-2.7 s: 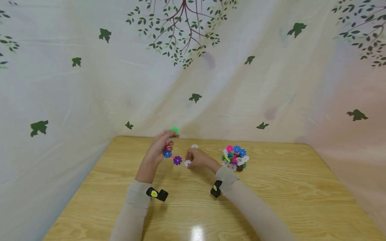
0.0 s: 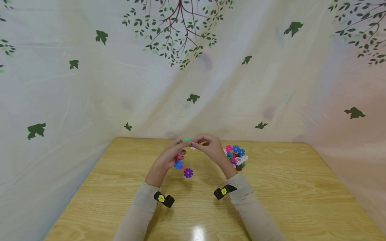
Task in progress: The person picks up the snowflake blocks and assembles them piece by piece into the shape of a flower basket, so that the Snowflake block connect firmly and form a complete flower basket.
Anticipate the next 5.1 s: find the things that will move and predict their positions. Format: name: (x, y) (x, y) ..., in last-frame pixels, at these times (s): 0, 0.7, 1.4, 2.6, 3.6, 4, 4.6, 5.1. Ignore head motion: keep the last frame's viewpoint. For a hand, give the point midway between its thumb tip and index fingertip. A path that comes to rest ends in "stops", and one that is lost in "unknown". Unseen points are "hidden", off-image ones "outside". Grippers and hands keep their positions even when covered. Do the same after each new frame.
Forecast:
white snowflake block: (194, 143) (186, 138) (187, 139) (191, 142) stops
white snowflake block: (192, 148) (192, 148) (193, 149) (198, 144) (198, 141) stops
left hand: (191, 142) (183, 138) (183, 140) (187, 142) stops

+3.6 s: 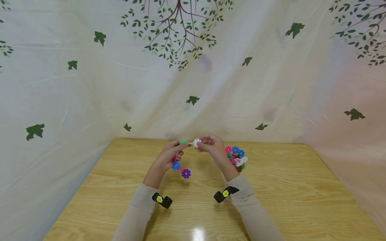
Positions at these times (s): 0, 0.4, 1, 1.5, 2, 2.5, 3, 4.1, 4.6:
multicolored snowflake block chain (basket handle): (177, 159) (177, 159) (178, 159) (178, 159) (176, 159) (176, 160) (181, 151) (200, 133) (218, 131)
white snowflake block: (191, 143) (191, 143) (190, 142) (190, 142) (190, 143) (191, 148) (196, 145) (216, 131) (234, 130)
white snowflake block: (197, 143) (197, 143) (197, 142) (196, 141) (196, 143) (197, 150) (202, 146) (222, 134) (241, 134)
left hand: (189, 143) (191, 143) (190, 143) (189, 143) (190, 143) (191, 148) (194, 154) (204, 154) (216, 154)
right hand: (199, 141) (199, 141) (199, 140) (198, 140) (198, 141) (198, 147) (202, 144) (223, 131) (241, 132)

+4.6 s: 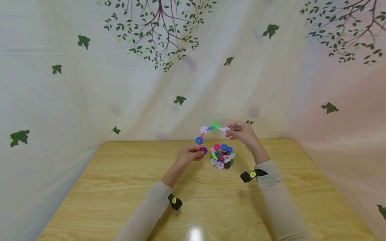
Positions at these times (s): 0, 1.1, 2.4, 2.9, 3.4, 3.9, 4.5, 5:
multicolored snowflake block chain (basket handle): (205, 130) (219, 136) (221, 136) (220, 137) (220, 139) (220, 140) stops
white snowflake block: (221, 129) (232, 140) hidden hidden hidden hidden hidden hidden
white snowflake block: (226, 131) (234, 144) (233, 146) (233, 147) (232, 149) (232, 149) (229, 149) (229, 149)
right hand: (227, 130) (235, 142) (235, 146) (234, 147) (234, 149) stops

